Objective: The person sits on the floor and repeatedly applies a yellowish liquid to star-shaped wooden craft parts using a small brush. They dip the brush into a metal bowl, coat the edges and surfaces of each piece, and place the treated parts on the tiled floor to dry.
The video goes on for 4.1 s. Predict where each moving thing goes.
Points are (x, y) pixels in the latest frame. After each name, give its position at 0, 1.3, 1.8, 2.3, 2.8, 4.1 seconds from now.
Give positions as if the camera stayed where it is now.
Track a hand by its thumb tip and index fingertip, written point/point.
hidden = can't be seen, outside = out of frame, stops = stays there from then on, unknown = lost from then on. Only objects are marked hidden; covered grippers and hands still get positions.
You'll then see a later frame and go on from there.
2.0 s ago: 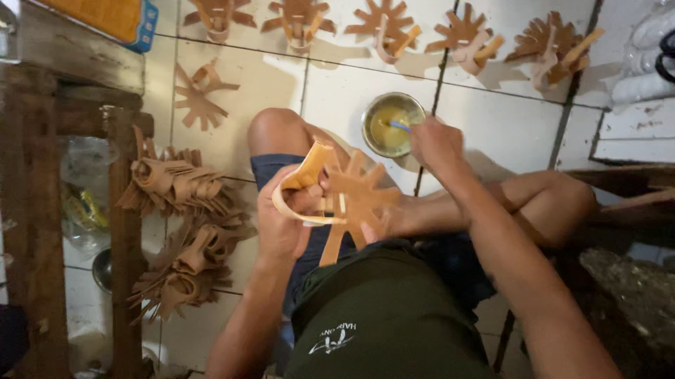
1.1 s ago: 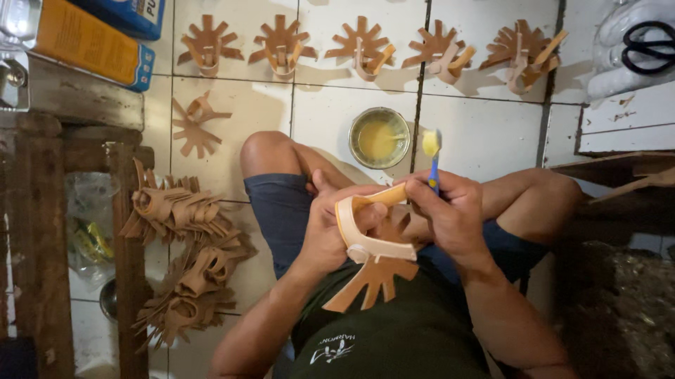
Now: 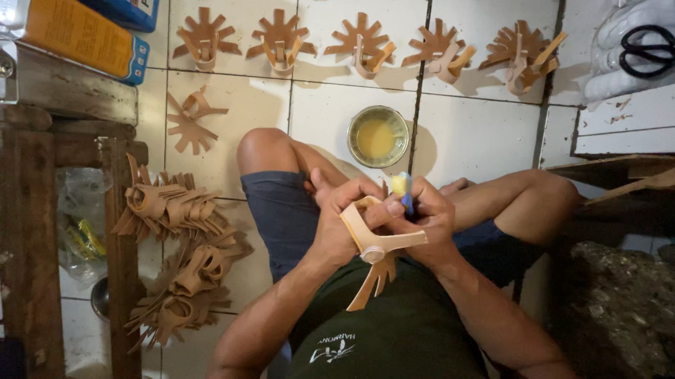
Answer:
blue toothbrush: (406, 195) (394, 193) (428, 195) (422, 166) (385, 138) (426, 178)
tan star-shaped piece with strap loop: (380, 242) (378, 244) (363, 234) (361, 234) (318, 222) (372, 239)
left hand: (397, 204)/(385, 205) (387, 207)/(384, 207) (357, 182)/(365, 181) (353, 185)/(357, 187) (289, 192)/(295, 177) (374, 195)/(379, 176)
right hand: (383, 212)/(396, 204) (383, 213)/(393, 197) (441, 212)/(437, 192) (439, 187)/(437, 166) (388, 141)/(391, 142) (448, 198)/(442, 182)

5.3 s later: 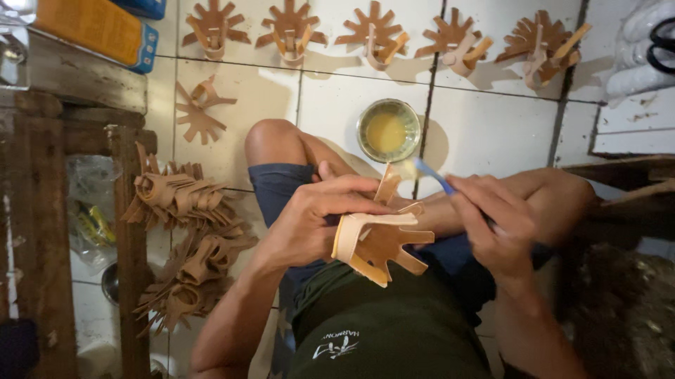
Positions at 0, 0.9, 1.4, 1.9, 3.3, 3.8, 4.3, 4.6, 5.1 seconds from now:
blue toothbrush: (438, 179) (454, 193) (446, 182) (472, 154) (459, 184) (443, 196) (469, 175) (513, 164) (468, 163)
tan star-shaped piece with strap loop: (380, 234) (380, 229) (381, 225) (369, 220) (366, 221) (366, 223) (367, 218) (409, 197) (361, 199)
left hand: (369, 230)/(384, 210) (380, 223)/(392, 207) (380, 222)/(392, 207) (369, 212)/(375, 201) (366, 225)/(382, 208) (367, 228)/(384, 209) (371, 217)/(387, 205) (329, 199)/(330, 160) (368, 227)/(350, 153)
right hand: (454, 192)/(448, 175) (479, 205)/(474, 197) (468, 197)/(467, 182) (487, 171)/(482, 157) (477, 197)/(473, 184) (472, 200)/(467, 184) (459, 190)/(454, 178) (469, 185)/(469, 178) (482, 190)/(474, 170)

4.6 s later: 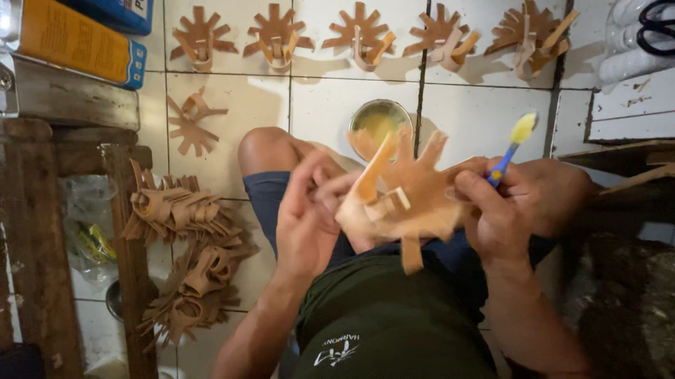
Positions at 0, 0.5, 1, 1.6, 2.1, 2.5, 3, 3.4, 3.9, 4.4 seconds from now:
blue toothbrush: (506, 158) (461, 160) (492, 155) (435, 185) (437, 174) (402, 134) (458, 141) (457, 178) (454, 135) (429, 166)
tan star-shaped piece with strap loop: (403, 198) (354, 205) (388, 210) (356, 222) (355, 225) (336, 220) (338, 208) (366, 212) (352, 205) (351, 199)
left hand: (323, 206)/(322, 166) (363, 231)/(340, 159) (322, 223)/(357, 205) (366, 222)/(372, 184) (367, 221)/(374, 182) (358, 218)/(361, 176) (341, 202)/(353, 176) (382, 207)/(391, 172) (367, 215)/(355, 156) (358, 191)/(360, 156)
right hand: (464, 182)/(463, 175) (477, 186)/(467, 167) (452, 175)/(453, 172) (449, 197)/(440, 177) (450, 186)/(442, 175) (416, 144)/(413, 136) (473, 146)/(472, 145) (480, 193)/(474, 181) (473, 156)/(470, 140) (452, 184)/(445, 167)

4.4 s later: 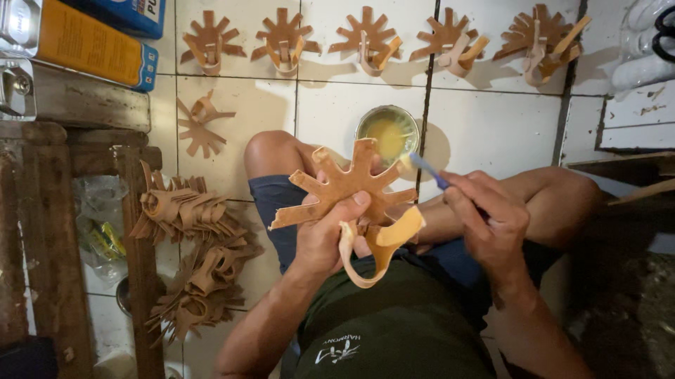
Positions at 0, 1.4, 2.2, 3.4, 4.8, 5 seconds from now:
blue toothbrush: (432, 174) (458, 196) (431, 149) (434, 184) (445, 193) (449, 199)
tan star-shaped piece with strap loop: (353, 205) (337, 179) (331, 179) (336, 184) (354, 203) (362, 200)
left hand: (360, 198)/(363, 163) (342, 169)/(360, 158) (336, 173)/(367, 168) (380, 184)/(339, 133) (380, 205)/(351, 148) (382, 204)/(352, 149)
right hand: (455, 193)/(449, 175) (478, 205)/(475, 194) (447, 164)/(445, 151) (455, 200)/(449, 187) (468, 204)/(466, 193) (472, 206)/(469, 199)

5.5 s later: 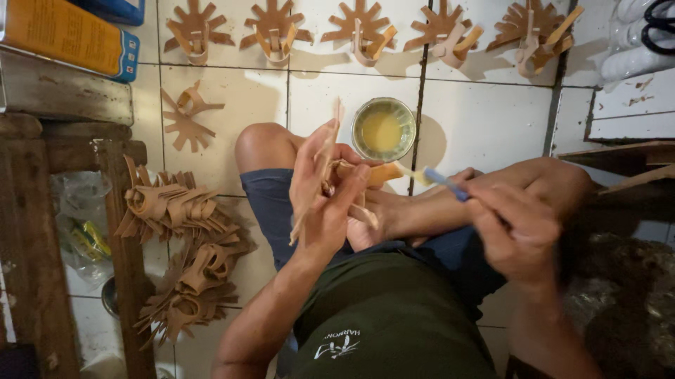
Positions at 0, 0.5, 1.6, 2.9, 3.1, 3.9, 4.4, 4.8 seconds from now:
blue toothbrush: (450, 186) (537, 151) (414, 230) (403, 222) (403, 220) (409, 210) (463, 202) (382, 228)
tan star-shaped piece with strap loop: (335, 179) (336, 166) (346, 167) (367, 164) (367, 165) (372, 165) (322, 141) (364, 155)
left hand: (363, 176)/(335, 136) (356, 172)/(359, 161) (361, 171)/(365, 162) (366, 173)/(387, 162) (368, 174)/(394, 168) (367, 185)/(376, 167) (307, 169)/(325, 155) (352, 177)/(360, 162)
right hand: (469, 200)/(465, 188) (535, 164)/(523, 155) (409, 229)/(403, 200) (397, 221)/(393, 206) (393, 222)/(397, 208) (396, 213)/(402, 199) (439, 201)/(434, 193) (381, 226)/(390, 201)

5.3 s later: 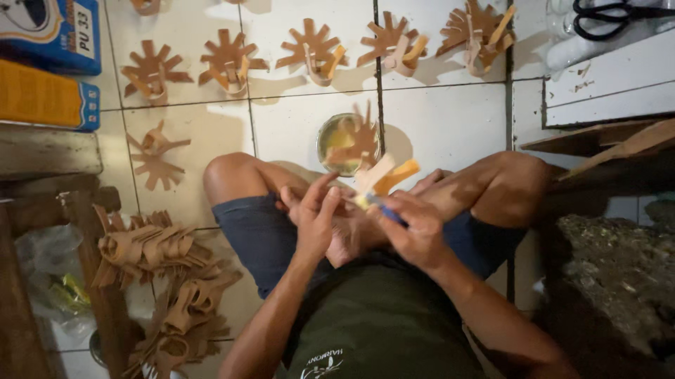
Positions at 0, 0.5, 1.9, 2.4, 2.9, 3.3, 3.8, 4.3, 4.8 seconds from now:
blue toothbrush: (384, 211) (470, 59) (398, 47) (398, 66) (400, 158) (404, 141) (408, 134) (373, 161) (405, 145)
tan star-shaped piece with strap loop: (367, 158) (460, 22) (390, 39) stops
tan star-shaped piece with strap loop: hidden hidden hidden hidden hidden hidden (183, 331) (205, 262) (337, 201)
left hand: (335, 193)/(339, 176) (358, 205)/(352, 207) (399, 85)/(396, 60) (350, 178)/(350, 160) (178, 240)/(194, 249) (115, 250)/(114, 249) (194, 300)/(197, 298) (173, 267)/(160, 249) (317, 211)/(296, 184)
right hand: (376, 212)/(377, 200) (457, 69)/(464, 73) (383, 45)/(389, 45) (383, 67)/(393, 51) (392, 156)/(392, 153) (391, 146)/(399, 165) (395, 141)/(401, 158) (364, 171)/(356, 170) (368, 168)/(365, 166)

